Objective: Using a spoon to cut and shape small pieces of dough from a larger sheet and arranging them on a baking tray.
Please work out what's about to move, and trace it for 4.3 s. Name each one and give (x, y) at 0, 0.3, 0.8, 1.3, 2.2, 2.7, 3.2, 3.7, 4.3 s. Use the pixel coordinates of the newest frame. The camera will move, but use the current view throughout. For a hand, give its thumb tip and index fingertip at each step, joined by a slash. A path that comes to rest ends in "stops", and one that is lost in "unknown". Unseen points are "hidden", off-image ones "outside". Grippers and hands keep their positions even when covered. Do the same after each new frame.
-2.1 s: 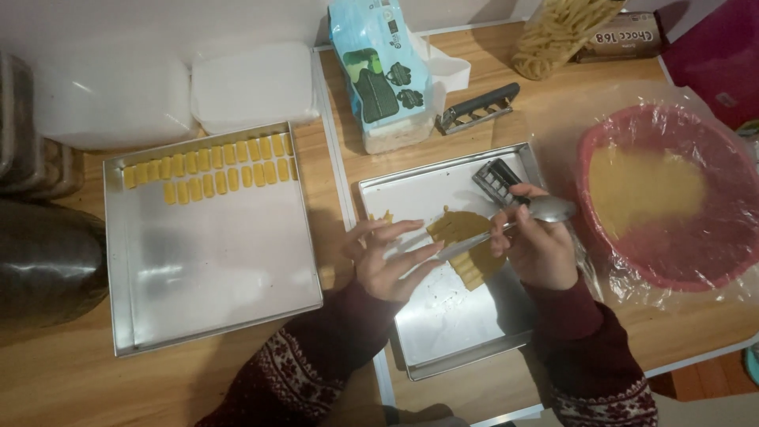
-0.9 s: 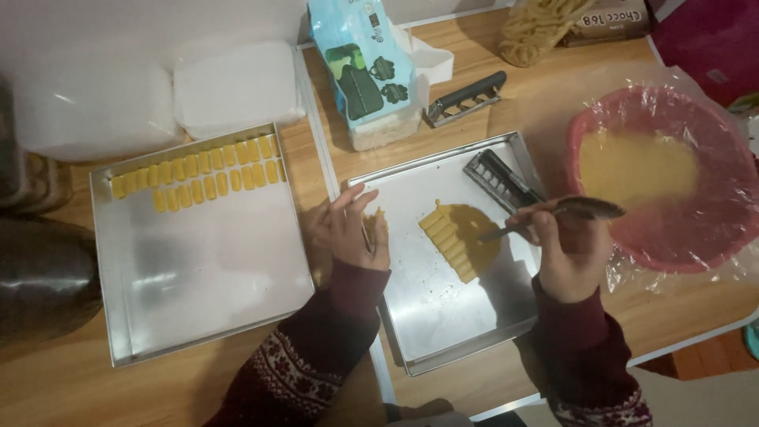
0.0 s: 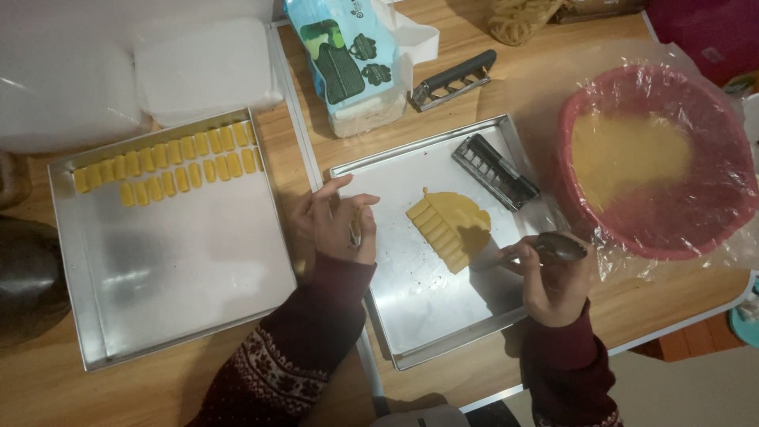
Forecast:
metal spoon: (534, 253) (533, 252) (542, 252) (534, 251) (531, 249) (527, 243) (538, 227) stops
left hand: (366, 211)/(374, 213) (366, 211)/(374, 214) (385, 216)/(377, 227) (372, 213)/(380, 217) (366, 214)/(380, 220) (365, 215)/(380, 220) (366, 221)/(388, 218) (365, 221)/(387, 215) (366, 214)/(386, 217)
right hand: (524, 246)/(540, 234) (528, 246)/(542, 235) (536, 253)/(545, 241) (527, 249)/(523, 243) (519, 245)/(531, 237) (521, 234)/(554, 221) (530, 217)/(561, 211) (527, 216)/(556, 199) (533, 217)/(575, 190)

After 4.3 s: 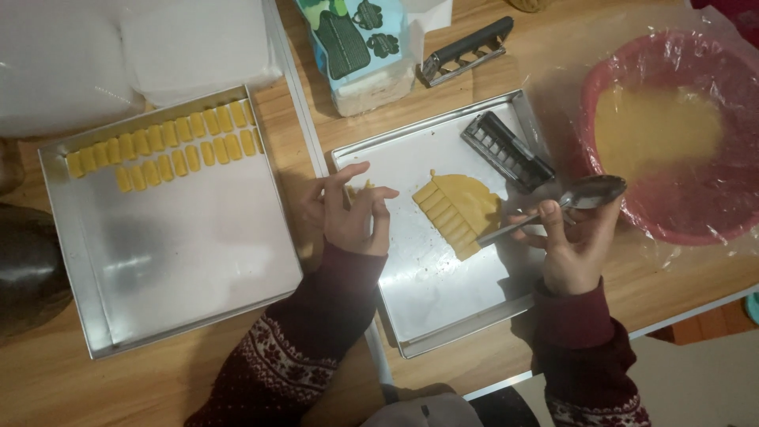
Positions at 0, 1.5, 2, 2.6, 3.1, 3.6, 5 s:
metal spoon: (551, 210) (521, 221) (532, 187) (498, 194) (494, 196) (512, 191) (500, 195)
small rectangular dough piece: (467, 251) (461, 264) (445, 222) (415, 226) (413, 227) (432, 220) (433, 237)
left hand: (371, 198)/(392, 202) (372, 195)/(386, 195) (452, 252)/(434, 209) (430, 231)/(418, 215) (428, 228)/(419, 217) (429, 232)/(418, 213) (446, 270)/(438, 222)
right hand: (547, 201)/(594, 171) (521, 211)/(561, 168) (531, 174)/(561, 161) (516, 180)/(518, 177) (510, 184)/(513, 184) (528, 177)/(536, 175) (518, 177)/(515, 169)

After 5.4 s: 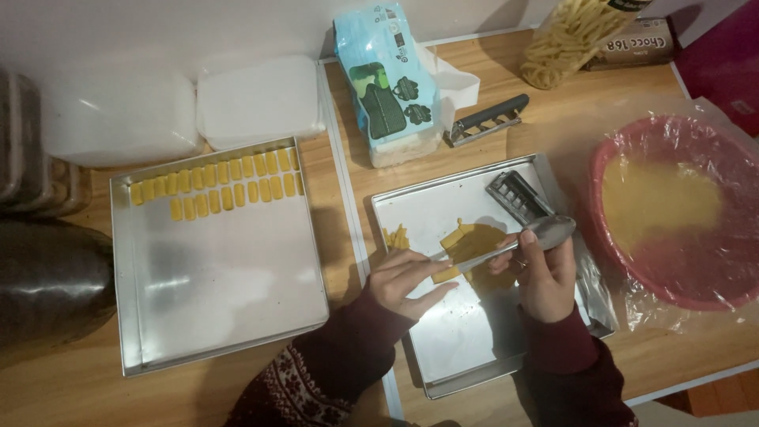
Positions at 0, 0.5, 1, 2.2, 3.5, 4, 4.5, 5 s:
left hand: (454, 282)/(453, 264) (449, 277)/(453, 264) (449, 278)/(454, 269) (451, 273)/(456, 260) (452, 279)/(463, 275) (454, 284)/(462, 278) stops

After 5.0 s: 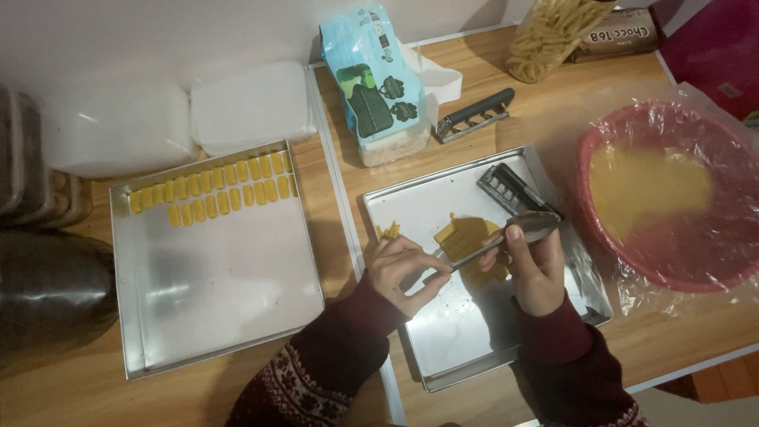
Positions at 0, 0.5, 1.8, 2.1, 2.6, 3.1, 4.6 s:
small rectangular dough piece: (436, 274) (429, 271) (430, 268) (436, 277) (449, 287) (451, 281) (444, 265)
left hand: (446, 278)/(449, 273) (448, 278)/(442, 260) (444, 273)/(444, 254) (448, 277)/(449, 275) (458, 311)/(461, 265) (456, 305)/(458, 267) (442, 274)/(437, 253)
right hand: (514, 230)/(509, 224) (512, 230)/(511, 223) (512, 233)/(513, 224) (510, 231)/(511, 224) (515, 224)/(515, 217) (523, 223)/(525, 216) (530, 225)/(535, 218)

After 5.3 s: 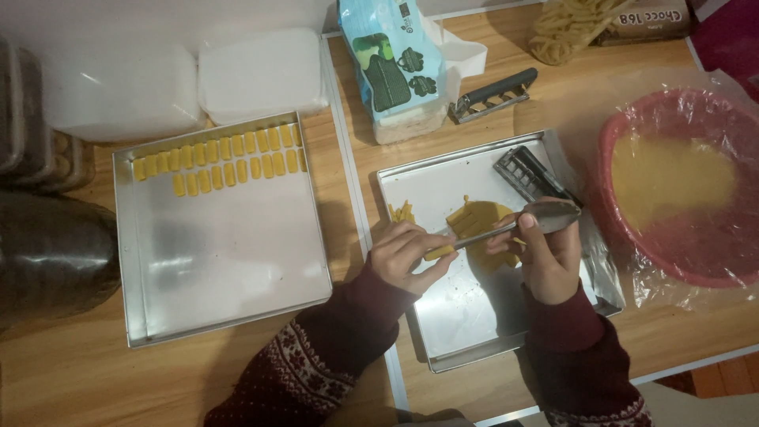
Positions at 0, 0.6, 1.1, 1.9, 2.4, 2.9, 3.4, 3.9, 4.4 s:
metal spoon: (510, 229) (508, 233) (503, 237) (512, 222) (512, 216) (521, 221) (527, 215) (527, 211) (534, 220)
small rectangular dough piece: (439, 251) (455, 273) (451, 287) (447, 250) (442, 246) (439, 247) (432, 252) (435, 240) hidden
left hand: (451, 253)/(455, 241) (461, 277)/(465, 273) (457, 272)/(464, 282) (457, 259)/(460, 237) (456, 262)/(453, 243) (446, 259)/(449, 249) (443, 257)/(444, 238) (426, 227)/(437, 215) (406, 226)/(406, 203)
right hand: (526, 215)/(533, 204) (518, 216)/(518, 205) (511, 219)/(507, 210) (534, 209)/(538, 203) (535, 207)/(547, 197) (552, 208)/(569, 197) (561, 206)/(584, 182) (560, 204)/(580, 183) (557, 209)/(573, 209)

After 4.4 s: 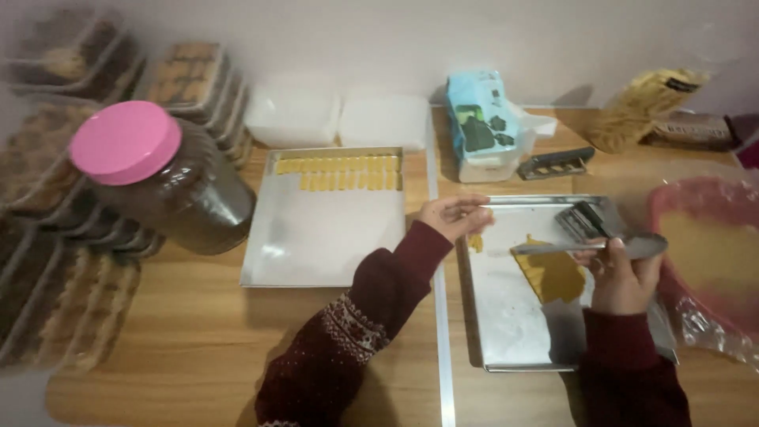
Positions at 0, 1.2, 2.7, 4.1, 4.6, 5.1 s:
metal spoon: (589, 247) (585, 252) (585, 252) (647, 252) (652, 253) (636, 249)
left hand: (489, 215)/(489, 203) (296, 179)/(294, 174) (290, 182)/(297, 178) (455, 211)/(459, 201) (539, 282)/(554, 273) (521, 292)/(540, 273)
right hand: (611, 239)/(625, 240) (601, 245)/(617, 228) (603, 243)/(622, 219) (673, 245)/(723, 239) (643, 249)/(650, 245) (615, 248)/(668, 235)

